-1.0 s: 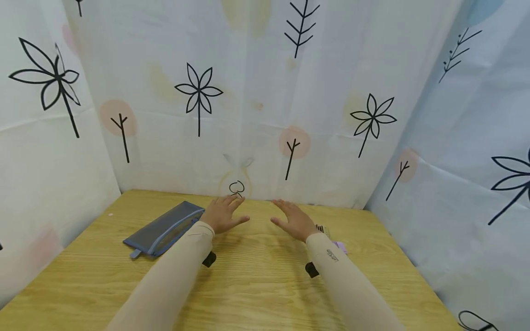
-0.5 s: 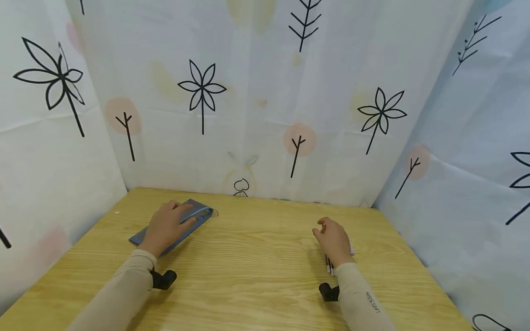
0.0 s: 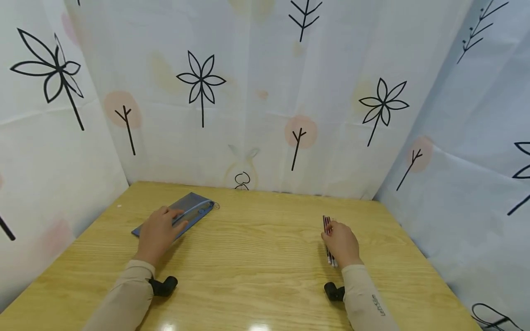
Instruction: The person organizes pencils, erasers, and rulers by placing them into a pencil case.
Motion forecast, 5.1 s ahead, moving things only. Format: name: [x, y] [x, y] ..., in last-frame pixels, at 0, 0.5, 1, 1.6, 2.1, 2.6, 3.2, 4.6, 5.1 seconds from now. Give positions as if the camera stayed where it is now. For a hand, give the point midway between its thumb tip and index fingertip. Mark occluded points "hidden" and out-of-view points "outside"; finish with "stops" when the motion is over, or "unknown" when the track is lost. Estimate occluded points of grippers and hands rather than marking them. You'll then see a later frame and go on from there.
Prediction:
blue mesh pencil case: [177, 217] [177, 217] [176, 217] [179, 220] [179, 221] [182, 222] [185, 223] [187, 223] [191, 225]
dark blue pencil: [326, 240] [326, 240] [326, 240] [325, 238] [323, 237] [322, 237] [322, 237] [310, 233] [299, 233]
left hand: [183, 220] [182, 221] [182, 221] [186, 220] [187, 221] [188, 220] [190, 220] [191, 218] [194, 219]
right hand: [324, 234] [322, 238] [323, 242] [324, 244] [320, 244] [320, 244] [319, 243] [309, 236] [298, 237]

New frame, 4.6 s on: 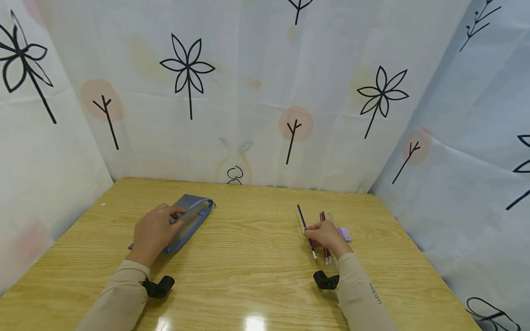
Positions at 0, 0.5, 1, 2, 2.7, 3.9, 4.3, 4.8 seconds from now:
blue mesh pencil case: [176, 224] [181, 226] [185, 227] [195, 229] [216, 228] [221, 236] stops
dark blue pencil: [306, 231] [294, 231] [288, 232] [284, 232] [266, 224] [249, 232] stops
left hand: [180, 218] [184, 219] [188, 219] [195, 219] [220, 216] [230, 219] stops
right hand: [305, 234] [293, 235] [286, 234] [282, 230] [264, 222] [246, 231] [245, 233] [243, 236]

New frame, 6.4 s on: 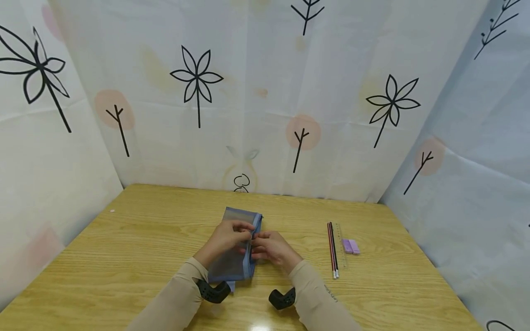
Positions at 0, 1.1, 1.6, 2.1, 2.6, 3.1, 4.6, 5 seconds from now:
right hand: [249, 242] [249, 241] [268, 232] [320, 235] [327, 239] [327, 237] [327, 241] [323, 242]

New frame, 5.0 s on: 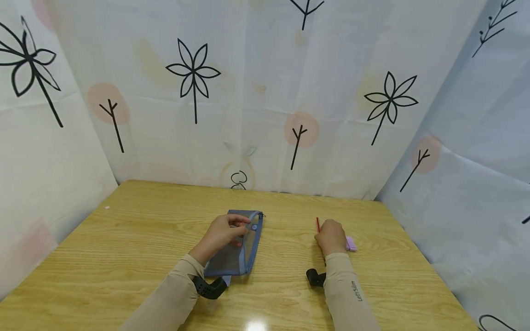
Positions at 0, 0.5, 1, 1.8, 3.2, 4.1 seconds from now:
red pencil: [321, 243] [314, 241] [304, 239] [296, 239] [288, 238] [277, 242]
right hand: [320, 240] [310, 231] [300, 228] [294, 228] [286, 228] [275, 232]

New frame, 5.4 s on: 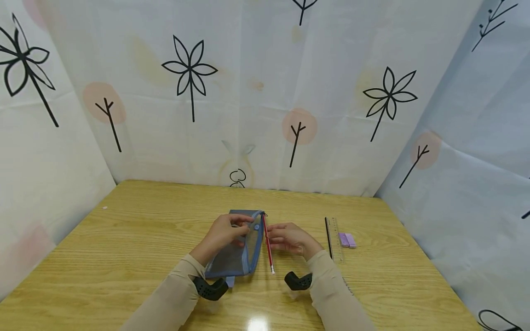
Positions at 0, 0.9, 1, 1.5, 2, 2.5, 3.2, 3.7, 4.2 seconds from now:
red pencil: [268, 243] [264, 247] [264, 247] [260, 251] hidden hidden hidden hidden hidden
left hand: [250, 226] [256, 231] stops
right hand: [265, 233] [261, 235] [260, 235] [257, 236] [256, 237] [256, 240] [267, 234] [307, 231] [324, 234]

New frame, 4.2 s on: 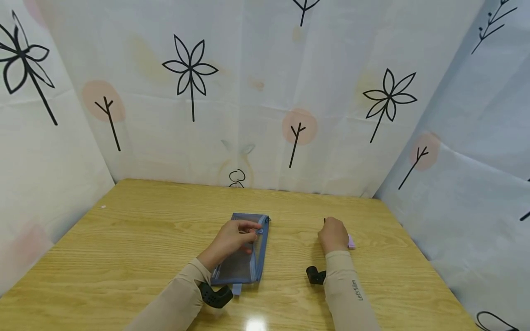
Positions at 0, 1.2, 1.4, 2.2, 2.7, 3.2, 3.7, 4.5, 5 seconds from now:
black pencil: hidden [326, 245] [325, 245] [324, 244] [320, 245] [311, 242] [303, 241] [296, 240] [289, 242]
right hand: [324, 235] [327, 233] [327, 234] [321, 237] [317, 238] [308, 238] [303, 236] [294, 237] [286, 237]

